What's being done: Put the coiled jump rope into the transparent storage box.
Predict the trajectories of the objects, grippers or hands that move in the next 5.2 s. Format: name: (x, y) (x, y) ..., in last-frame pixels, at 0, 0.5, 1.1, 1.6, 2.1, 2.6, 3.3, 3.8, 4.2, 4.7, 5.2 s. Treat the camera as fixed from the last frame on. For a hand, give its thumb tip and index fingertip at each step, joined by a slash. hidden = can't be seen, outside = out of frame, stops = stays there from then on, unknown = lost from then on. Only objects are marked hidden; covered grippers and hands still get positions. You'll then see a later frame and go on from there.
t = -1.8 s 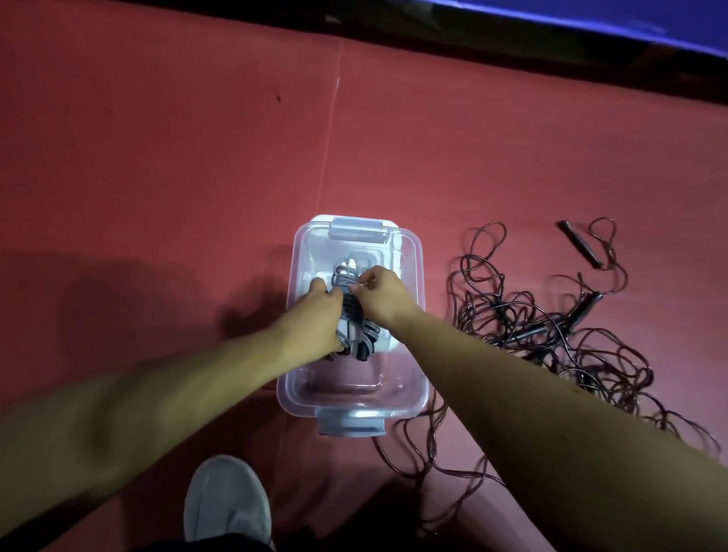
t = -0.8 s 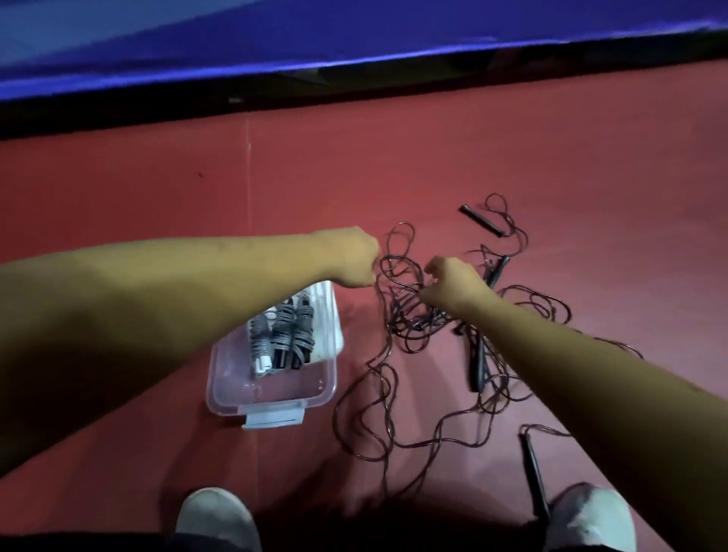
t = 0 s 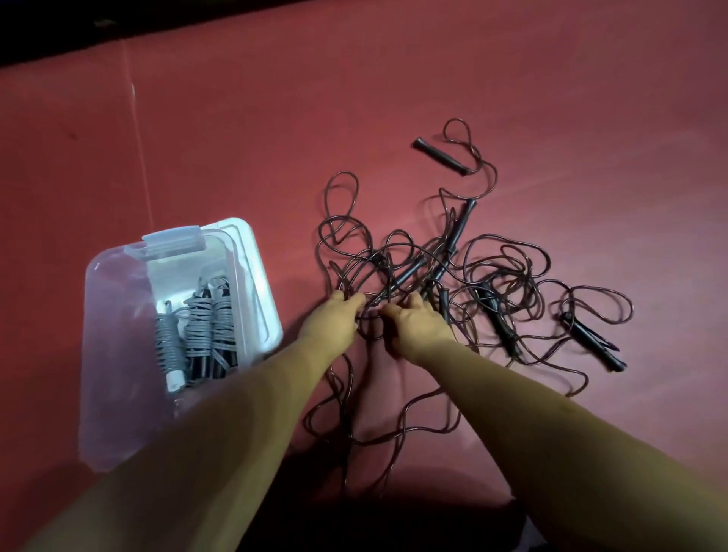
black jump rope with slim handles: (404, 277) (407, 280) hidden hidden (359, 455) hidden hidden hidden outside hidden hidden
left hand: (349, 324)/(360, 310) (368, 276)/(381, 264) unknown
right hand: (396, 338)/(385, 309) (424, 308)/(432, 273) unknown

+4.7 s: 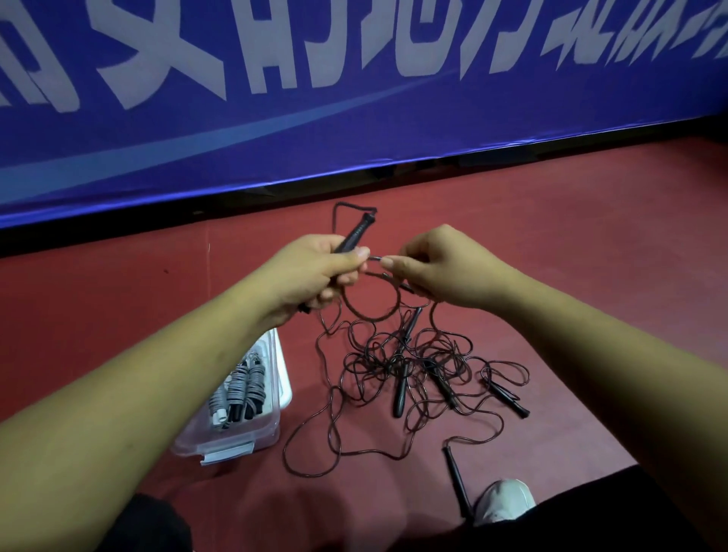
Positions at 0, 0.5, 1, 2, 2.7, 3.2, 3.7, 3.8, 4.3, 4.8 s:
black jump rope with slim handles: (345, 248) (270, 235) (350, 243) (306, 212) (275, 220) (337, 244) (263, 217) (264, 227) (340, 248) (307, 229)
left hand: (366, 251)/(364, 266) (288, 237)/(291, 239) (373, 235)/(370, 259) (326, 204)/(338, 214) (296, 217)/(298, 228) (360, 248)/(356, 256) (283, 222)/(282, 227) (282, 232)/(284, 236) (371, 255)/(359, 271) (330, 235)/(319, 247)
right hand: (383, 259)/(405, 287) (420, 258)/(417, 273) (401, 245)/(409, 268) (391, 235)/(392, 253) (419, 279)/(436, 291) (374, 267)/(393, 280) (420, 273)/(429, 293) (412, 264)/(422, 283) (376, 268)/(390, 282) (412, 282)/(418, 296)

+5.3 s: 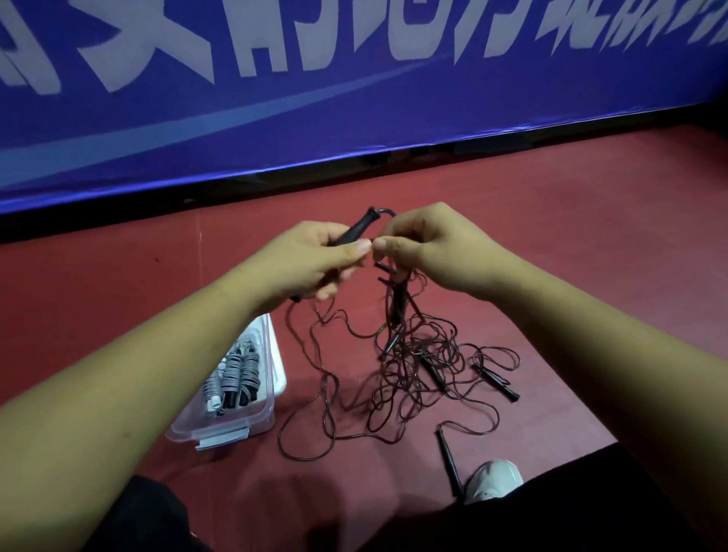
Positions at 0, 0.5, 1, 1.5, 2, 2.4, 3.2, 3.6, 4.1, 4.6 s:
black jump rope with slim handles: (342, 241) (286, 193) (275, 199) (324, 237) (323, 230) (299, 224) (257, 200) (348, 243) (261, 208) (347, 240)
left hand: (371, 247)/(365, 262) (313, 195)/(305, 211) (301, 200)/(294, 214) (343, 249)/(349, 244) (360, 240)/(336, 249) (330, 226)/(312, 237) (283, 197)/(272, 209) (372, 249)/(372, 262) (281, 212)/(281, 219) (366, 248)/(367, 257)
right hand: (376, 239)/(378, 257) (399, 257)/(414, 275) (405, 268)/(411, 277) (396, 286)/(402, 294) (366, 271)/(380, 281) (394, 272)/(388, 275) (433, 240)/(431, 253) (381, 233)/(382, 252) (433, 277)/(440, 292) (379, 243)/(391, 263)

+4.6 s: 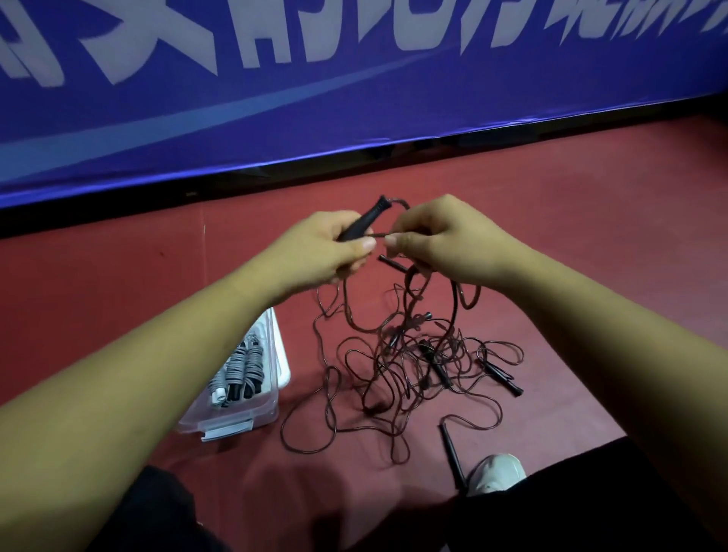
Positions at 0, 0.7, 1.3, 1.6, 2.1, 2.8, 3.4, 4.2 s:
black jump rope with slim handles: (351, 233) (270, 211) (333, 209) (268, 188) (338, 211) (251, 182) (351, 228) (323, 213)
left hand: (371, 241)/(372, 250) (282, 218)/(286, 217) (361, 216)/(352, 228) (292, 189)/(286, 203) (358, 212)/(372, 220) (271, 179)/(268, 192) (379, 236)/(372, 248) (342, 223)/(352, 217)
right hand: (384, 236)/(396, 257) (415, 233)/(423, 259) (385, 247)/(400, 268) (433, 260)/(446, 279) (394, 222)/(397, 246) (438, 272)/(447, 282) (376, 251)/(383, 264) (385, 261)/(392, 274)

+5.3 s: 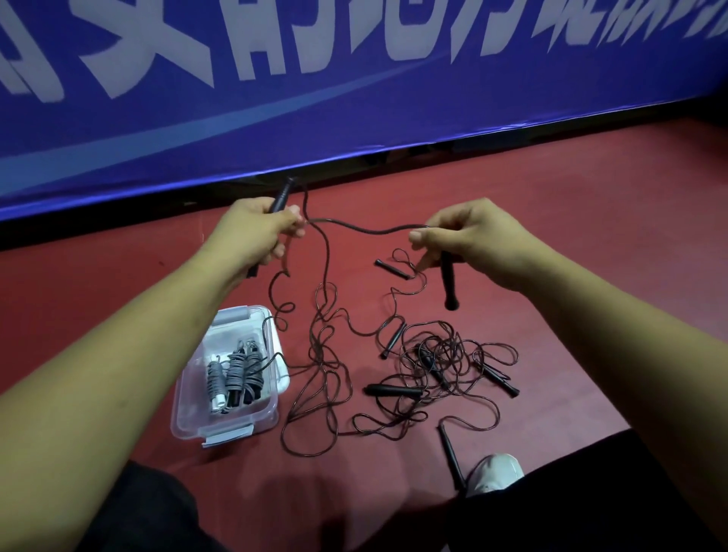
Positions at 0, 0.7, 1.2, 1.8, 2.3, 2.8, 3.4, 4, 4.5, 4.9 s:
black jump rope with slim handles: (284, 222) (373, 278) (366, 276) (385, 259) (353, 198) (348, 157) (330, 179) (302, 184) (316, 189) (319, 190)
left hand: (297, 207)/(300, 219) (392, 257)/(410, 274) (394, 258)/(411, 272) (394, 272)/(417, 286) (360, 216)/(360, 222) (365, 179)/(357, 191) (351, 197)/(349, 195) (316, 182)/(335, 181) (325, 179)/(352, 181) (327, 174)/(352, 173)
right hand: (411, 235)/(416, 247) (397, 207)/(407, 222) (384, 234)/(394, 252) (413, 205)/(420, 219) (438, 186)/(429, 205) (495, 112)/(505, 133) (432, 211)/(420, 227) (370, 241)/(356, 254) (353, 254)/(360, 258) (349, 274)/(367, 276)

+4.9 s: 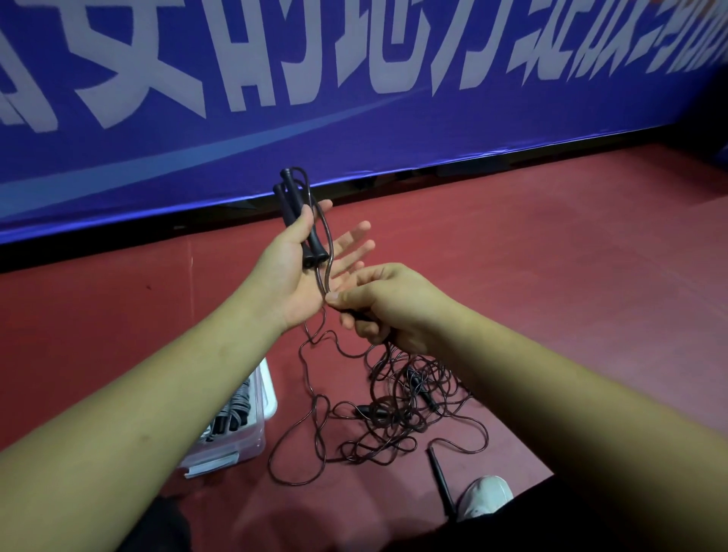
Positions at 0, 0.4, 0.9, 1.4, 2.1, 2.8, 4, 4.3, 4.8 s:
black jump rope with slim handles: (301, 222) (298, 220) (290, 216) (268, 224) (329, 250) (377, 317) (330, 277) (357, 333) (379, 359)
left hand: (309, 206)/(333, 205) (305, 205)/(341, 213) (309, 200)/(310, 222) (286, 229)/(276, 234) (345, 268)/(330, 279) (373, 351)/(359, 344) (326, 298)/(315, 283) (347, 348)/(330, 323) (368, 372)/(351, 354)
right hand: (331, 301)/(347, 303) (332, 287)/(335, 293) (323, 289)/(329, 301) (356, 292)/(362, 304) (412, 237)/(423, 241) (397, 250)/(407, 248) (360, 284)/(361, 298) (374, 283)/(378, 289) (380, 271)/(396, 267)

